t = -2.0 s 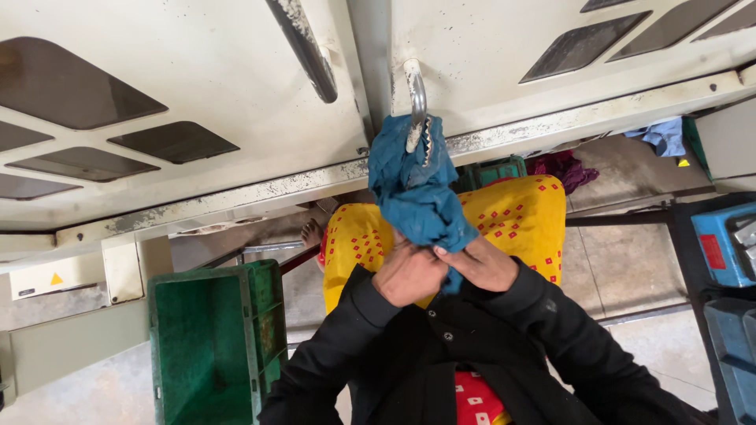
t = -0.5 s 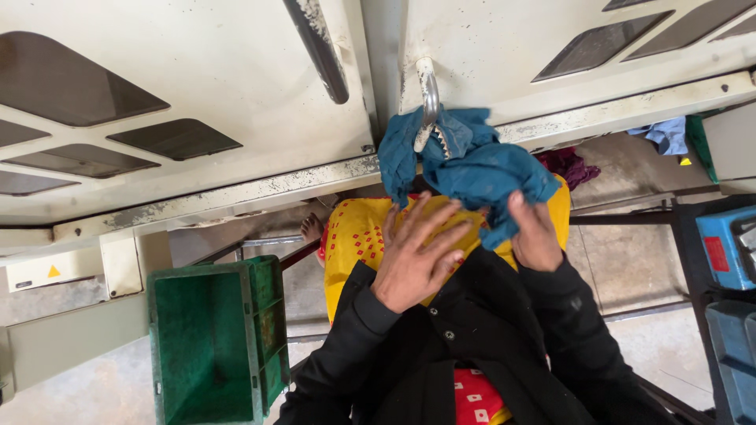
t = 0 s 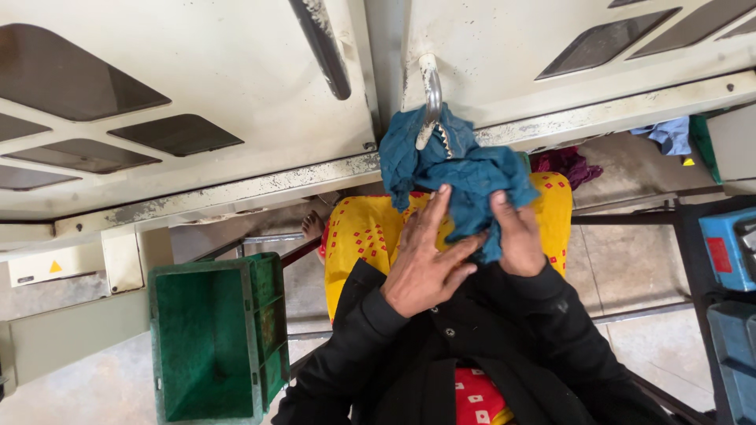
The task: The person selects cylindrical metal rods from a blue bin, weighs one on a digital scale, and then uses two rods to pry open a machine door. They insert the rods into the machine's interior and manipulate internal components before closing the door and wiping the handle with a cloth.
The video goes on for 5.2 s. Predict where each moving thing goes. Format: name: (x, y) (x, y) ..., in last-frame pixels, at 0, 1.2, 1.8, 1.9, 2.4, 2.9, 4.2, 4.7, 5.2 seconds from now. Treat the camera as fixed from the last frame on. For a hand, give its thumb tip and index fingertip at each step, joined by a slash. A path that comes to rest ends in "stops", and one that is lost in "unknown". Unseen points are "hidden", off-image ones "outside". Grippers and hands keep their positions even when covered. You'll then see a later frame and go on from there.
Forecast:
blue cloth rag: (455, 175) (434, 191) (411, 185) stops
cream sliding machine door with windows and painted handle: (65, 73) (65, 73) (65, 73) (65, 73) (54, 82) (58, 66) (9, 76) outside outside
left hand: (470, 269)/(476, 239) (487, 311)/(481, 298) (370, 84)/outside (389, 25)/outside (377, 62)/(393, 42) (387, 47)/(399, 37) (342, 56)/(350, 53) (303, 54)/(307, 55) (303, 53)/(307, 54)
right hand: (494, 197)/(489, 166) (460, 257)/(439, 249) (474, 133)/(474, 96) (406, 118)/(400, 81) (388, 124)/(387, 111) (383, 108)/(381, 100) (378, 108)/(387, 106) (380, 109)/(389, 107) (383, 111)/(391, 107)

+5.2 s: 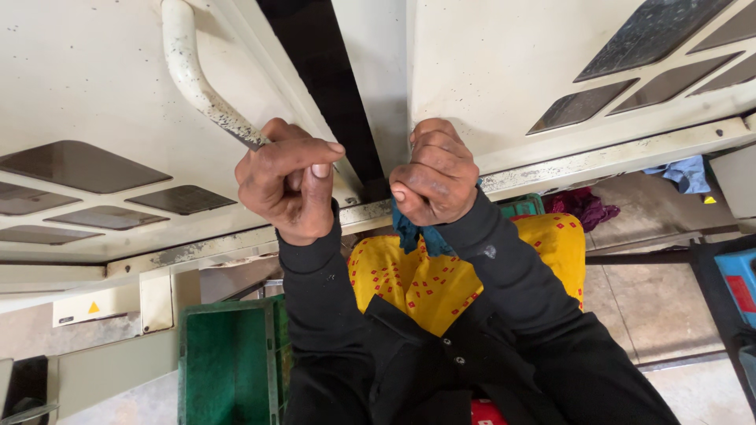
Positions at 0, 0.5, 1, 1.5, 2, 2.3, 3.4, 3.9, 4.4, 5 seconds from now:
cream sliding machine door with windows and painted handle: (73, 165) (71, 166) (88, 162) (102, 161) (96, 161) (94, 163) (95, 160) (90, 161) (134, 162) (146, 159)
left hand: (327, 147)/(330, 149) (324, 147)/(327, 150) (323, 144)/(324, 150) (315, 143)/(314, 150) (323, 146)/(316, 152) (323, 149)/(318, 153) (323, 144)/(320, 151) (330, 140)/(335, 146) (392, 147)/(405, 139) (406, 157)/(418, 142)
right hand: (390, 183)/(397, 178) (392, 183)/(398, 179) (398, 189)/(403, 183) (407, 196)/(409, 189) (410, 198)/(411, 187) (409, 197)/(411, 189) (412, 198)/(412, 186) (410, 189)/(408, 184) (397, 204)/(396, 184) (391, 200)/(381, 163)

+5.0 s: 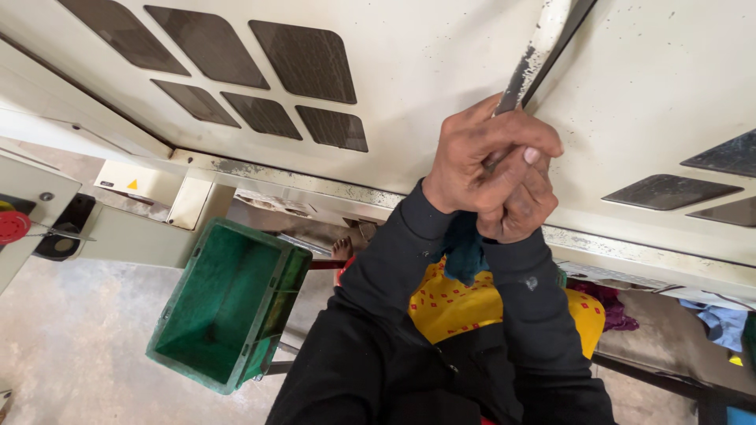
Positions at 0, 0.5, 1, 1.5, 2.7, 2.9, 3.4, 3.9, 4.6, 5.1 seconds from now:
cream sliding machine door with windows and painted handle: (305, 61) (292, 59) (282, 61) (280, 69) (280, 69) (285, 71) (290, 68) stops
left hand: (526, 155)/(548, 144) (521, 156)/(544, 142) (523, 153)/(545, 149) (519, 147)/(537, 147) (529, 151)/(544, 148) (530, 160)/(546, 154) (520, 168)/(542, 163) (520, 168)/(540, 163) (519, 197)/(511, 179) (494, 218)/(524, 190)
right hand: (486, 189)/(490, 154) (482, 196)/(489, 156) (474, 203)/(488, 158) (469, 207)/(485, 146) (497, 174)/(492, 155) (498, 181)/(497, 172) (483, 192)/(492, 172) (485, 191)/(496, 165) (529, 189)/(525, 168) (506, 185)/(536, 172)

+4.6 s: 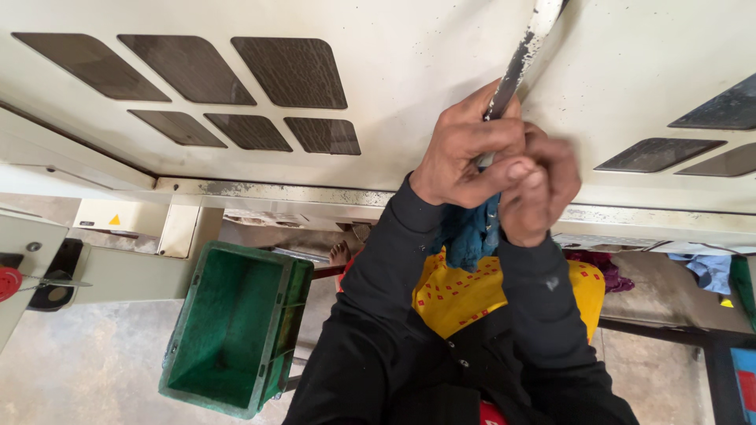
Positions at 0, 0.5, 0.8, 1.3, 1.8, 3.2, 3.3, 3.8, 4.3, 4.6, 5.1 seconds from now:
left hand: (529, 169)/(515, 153) (510, 192)/(530, 162) (507, 194)/(533, 158) (513, 198)/(533, 158) (512, 197)/(530, 162) (518, 204)/(544, 170) (521, 203)/(546, 167) (521, 208)/(543, 168) (519, 213)/(540, 171) (522, 212)/(537, 171) (523, 213)/(529, 172)
right hand: (533, 160)/(524, 141) (510, 160)/(536, 143) (511, 160)/(541, 143) (509, 158)/(543, 152) (510, 158)/(544, 154) (513, 172)/(541, 163) (514, 172)/(546, 169) (522, 160)/(553, 161) (522, 163)/(551, 165) (517, 167)/(555, 168) (517, 172)/(551, 169)

